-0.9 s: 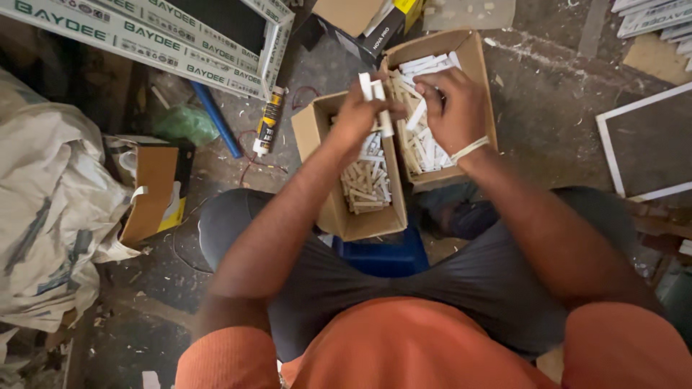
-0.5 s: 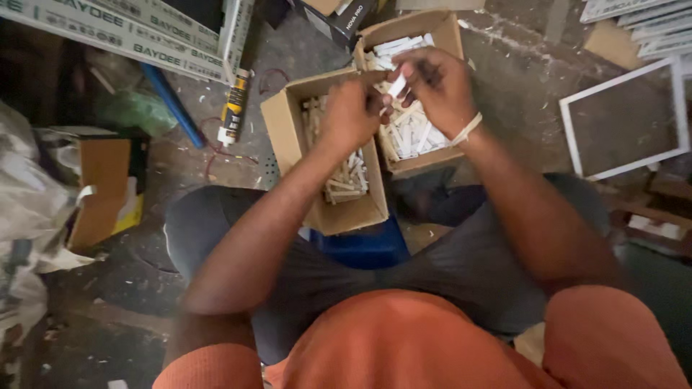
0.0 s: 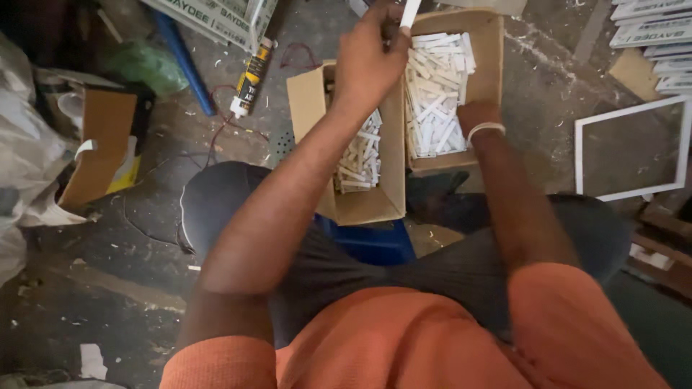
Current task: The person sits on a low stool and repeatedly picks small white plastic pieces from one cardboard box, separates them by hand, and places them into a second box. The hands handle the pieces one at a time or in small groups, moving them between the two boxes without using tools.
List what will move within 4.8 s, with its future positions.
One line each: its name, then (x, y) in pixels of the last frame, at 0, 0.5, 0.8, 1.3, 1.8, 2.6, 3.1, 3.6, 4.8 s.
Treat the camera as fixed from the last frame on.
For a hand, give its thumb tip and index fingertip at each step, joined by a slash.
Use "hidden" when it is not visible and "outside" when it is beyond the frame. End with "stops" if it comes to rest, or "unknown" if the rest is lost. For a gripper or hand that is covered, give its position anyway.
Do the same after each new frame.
small white plastic piece: (410, 13) (439, 78) (440, 90) (436, 86) (449, 79) (458, 82) (452, 93) hidden hidden
small white plastic piece: hidden (489, 73) (451, 83) (444, 79) (455, 75) (467, 74) (462, 86) hidden hidden
left hand: (408, 24)/(403, 8) (450, 58)/(445, 56) (442, 73)/(433, 75) (432, 81)/(429, 76) (420, 114)/(447, 63) (442, 106)/(457, 52) (437, 115)/(460, 79) (364, 116)/(369, 81) (431, 80)/(427, 75)
right hand: (461, 111)/(461, 110) (503, 64)/(516, 52) (466, 85)/(492, 62) (444, 84)/(468, 79) (445, 100)/(468, 84) (481, 74)/(488, 58) (476, 73)/(478, 72) (453, 77)/(461, 69) (463, 76)/(480, 42)

